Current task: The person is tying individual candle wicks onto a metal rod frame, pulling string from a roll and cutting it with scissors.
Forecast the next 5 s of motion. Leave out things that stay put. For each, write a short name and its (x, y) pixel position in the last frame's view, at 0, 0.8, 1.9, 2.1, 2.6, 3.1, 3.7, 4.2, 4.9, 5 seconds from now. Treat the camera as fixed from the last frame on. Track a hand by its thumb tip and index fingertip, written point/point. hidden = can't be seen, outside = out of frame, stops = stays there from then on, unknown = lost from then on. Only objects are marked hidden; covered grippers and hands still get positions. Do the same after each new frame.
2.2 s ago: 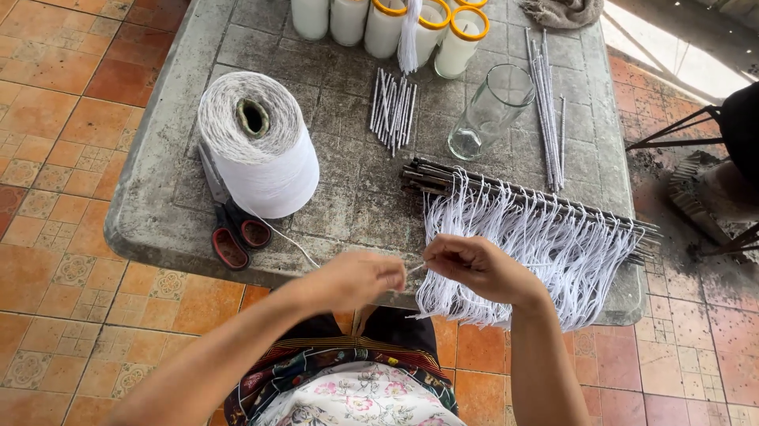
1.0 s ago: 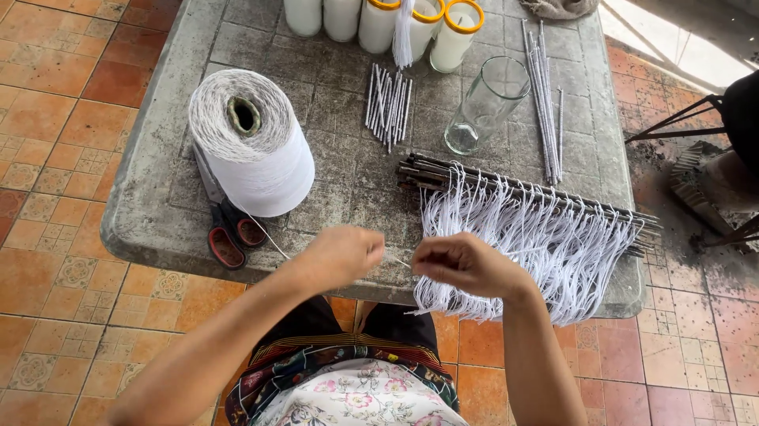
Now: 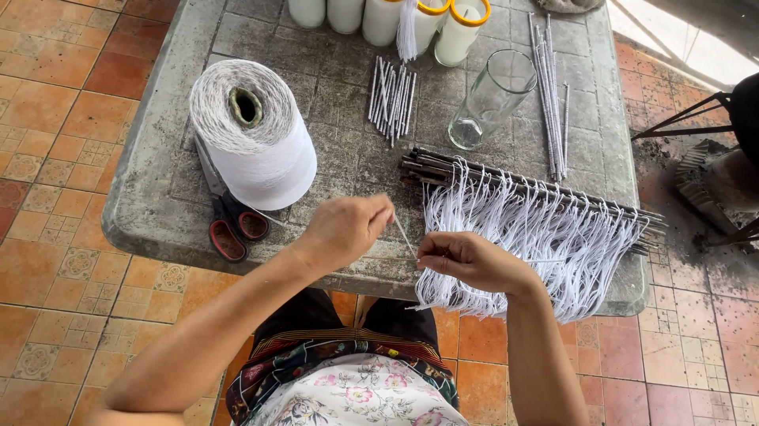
thin string-wrapped wick rod: (457, 264) (427, 269) (456, 245) (425, 255) (431, 257) (431, 267) (453, 251) (456, 255) stops
strand of white string: (403, 235) (406, 249) (298, 236) (283, 224) (296, 216) (302, 211) (304, 230) (299, 236) (405, 237) (301, 226)
left hand: (391, 224)/(392, 231) (396, 239)/(395, 256) (401, 275)/(402, 287) (387, 241)/(388, 251) (390, 230)/(389, 240) (395, 222)/(392, 236) (403, 267)/(397, 282) (400, 272)/(405, 274) (396, 237)/(393, 254) (401, 268)/(400, 278)
right hand: (425, 259)/(417, 269) (423, 263)/(414, 269) (426, 240)/(417, 247) (419, 255)/(409, 264) (425, 256)/(416, 266) (423, 263)/(412, 271) (426, 245)/(419, 254) (428, 253)/(420, 261) (419, 256)/(413, 265) (425, 253)/(418, 260)

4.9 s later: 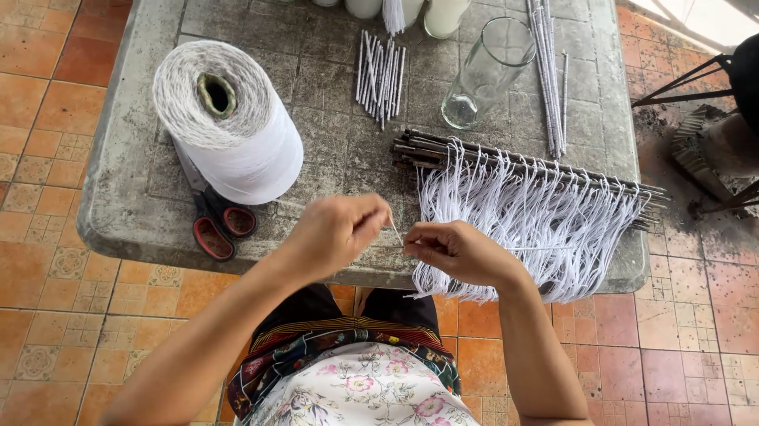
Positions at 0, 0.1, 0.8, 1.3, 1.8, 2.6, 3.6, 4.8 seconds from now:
thin string-wrapped wick rod: (451, 247) (452, 243) (487, 250) (482, 257) (458, 249) (435, 259) (447, 254) (446, 251)
strand of white string: (395, 228) (284, 223) (285, 208) (284, 213) (263, 229) (242, 222) (253, 237) (249, 225)
left hand: (385, 229)/(384, 247) (392, 261)/(392, 271) (382, 227)/(383, 235) (373, 247)/(374, 262) (350, 280)/(360, 282) (335, 243)/(332, 263) (349, 281)/(356, 275) (338, 268)/(323, 285)
right hand: (411, 248)/(405, 257) (416, 244)/(410, 252) (409, 253)/(405, 261) (399, 259)/(390, 264) (376, 250)/(371, 260) (365, 265)/(359, 276) (374, 262)/(367, 274) (364, 257)/(351, 266)

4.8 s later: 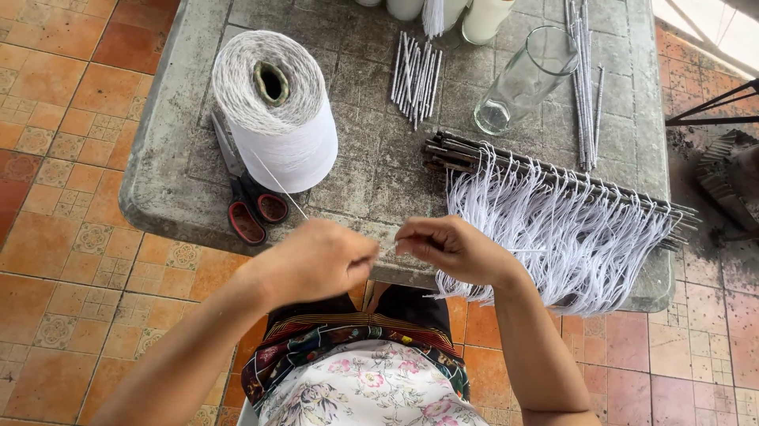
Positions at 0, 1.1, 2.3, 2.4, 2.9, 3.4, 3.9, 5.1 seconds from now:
thin string-wrapped wick rod: (486, 248) (475, 243) (385, 261) (425, 229) (382, 238) (390, 236) (367, 252) (324, 217)
strand of white string: (295, 206) (284, 205) (257, 187) (285, 181) (253, 178) (246, 176) stops
left hand: (378, 255)/(360, 271) (358, 263)/(356, 273) (322, 226)/(335, 231) (326, 211)/(327, 216) (322, 206)/(319, 208) (316, 202)/(320, 199) (303, 213)/(307, 222) (291, 203)/(298, 208)
right hand: (403, 247)/(389, 255) (384, 245)/(378, 254) (341, 226)/(348, 244) (339, 234)/(346, 250) (343, 196)/(349, 195) (326, 194)/(327, 189) (330, 203)/(333, 204) (319, 208)/(325, 215)

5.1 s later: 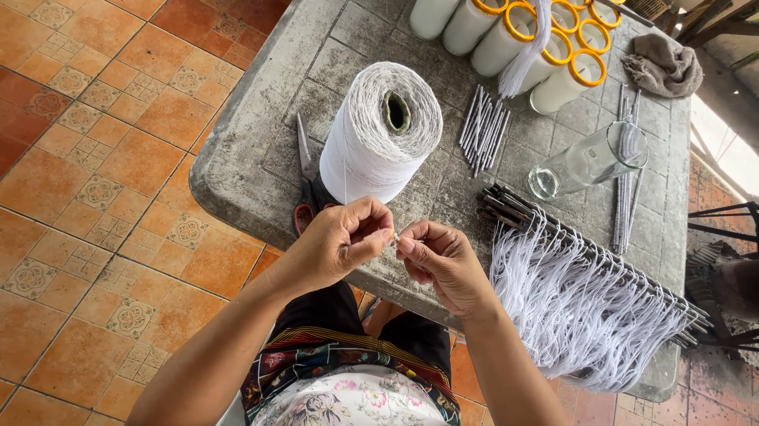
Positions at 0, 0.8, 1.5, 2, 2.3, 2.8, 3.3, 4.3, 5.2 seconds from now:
red and black scissors: (310, 187) (310, 187) (313, 184) (294, 185) (265, 202) (434, 320) (452, 291) (436, 291) (416, 221)
thin string-wrapped wick rod: (409, 251) (425, 297) (393, 302) (434, 326) (468, 299) (500, 316) (498, 335) (563, 336) (542, 333)
strand of white string: (346, 189) (358, 189) (325, 242) (349, 244) (421, 233) (464, 229) (465, 231) (404, 222) hidden
left hand: (390, 233)/(392, 238) (385, 231)/(392, 249) (334, 231)/(314, 214) (307, 217)/(279, 174) (277, 248)/(241, 182) (451, 350)/(446, 309) (465, 311)/(469, 288) (453, 315)/(455, 283) (432, 263)/(431, 236)
right hand: (402, 239)/(402, 246) (410, 226)/(398, 230) (341, 257)/(334, 257) (375, 292)/(367, 285) (457, 279)/(452, 272) (514, 262)/(511, 260) (518, 269)/(514, 269) (503, 271)/(502, 274) (544, 269)/(545, 256)

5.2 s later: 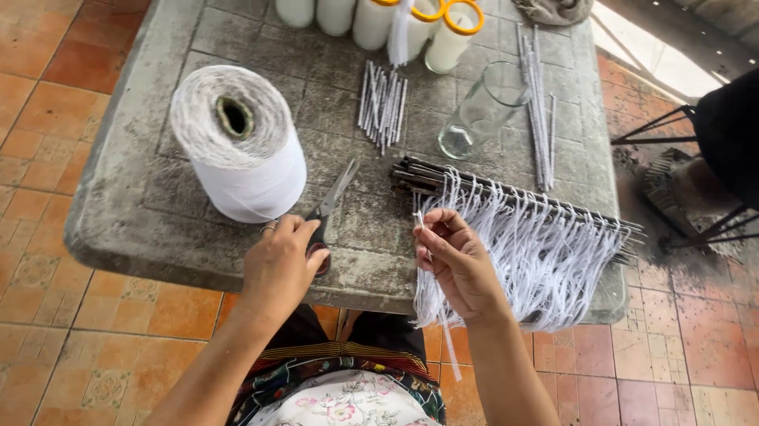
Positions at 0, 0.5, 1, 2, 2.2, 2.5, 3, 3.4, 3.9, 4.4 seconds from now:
thin string-wrapped wick rod: (439, 298) (498, 287) (569, 141) hidden hidden hidden hidden hidden hidden hidden
bunch of long white wicks: (537, 109) (537, 109) (537, 109) (530, 96) (527, 94) (606, 68) (601, 136) (622, 95) (592, 98) (589, 110)
left hand: (330, 256)/(324, 229) (485, 326)/(484, 337) (581, 172)/(577, 186) (535, 161)/(525, 155) (537, 157)/(528, 152) (613, 117)/(572, 121) (641, 111)/(647, 96) (674, 104)/(641, 69) (627, 102)/(618, 110) (599, 117)/(594, 119)
right hand: (426, 234)/(428, 220) (540, 208)/(548, 204) (559, 162)/(548, 155) (531, 157)/(543, 154) (525, 153)/(536, 157) (591, 124)/(591, 124) (575, 138)/(566, 124) (586, 120)/(570, 123) (617, 128)/(604, 130) (608, 132)/(597, 131)

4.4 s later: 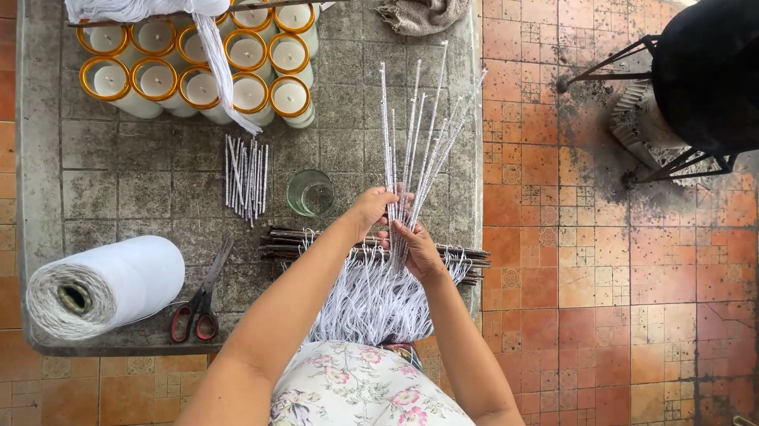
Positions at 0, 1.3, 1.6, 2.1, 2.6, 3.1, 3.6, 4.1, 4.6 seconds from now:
red and black scissors: (202, 299) (202, 299) (202, 299) (202, 299) (195, 301) (161, 374) (82, 410) (161, 354) (157, 341)
strand of white string: hidden hidden hidden hidden hidden hidden (75, 365) (129, 325) (118, 267)
left hand: (395, 201)/(402, 193) (396, 215)/(385, 203) (398, 222)/(394, 210) (285, 288)/(293, 279) (183, 340)/(169, 325) (128, 407)/(126, 374) outside/(42, 420) (108, 387)/(124, 358) (103, 378)/(116, 346)
right hand: (394, 222)/(392, 215) (410, 211)/(425, 201) (406, 212)/(420, 200) (395, 235)/(396, 222) (206, 325)/(198, 314) (159, 317)/(165, 307) (112, 378)/(109, 375) (161, 324)/(153, 313) (123, 259)/(119, 244)

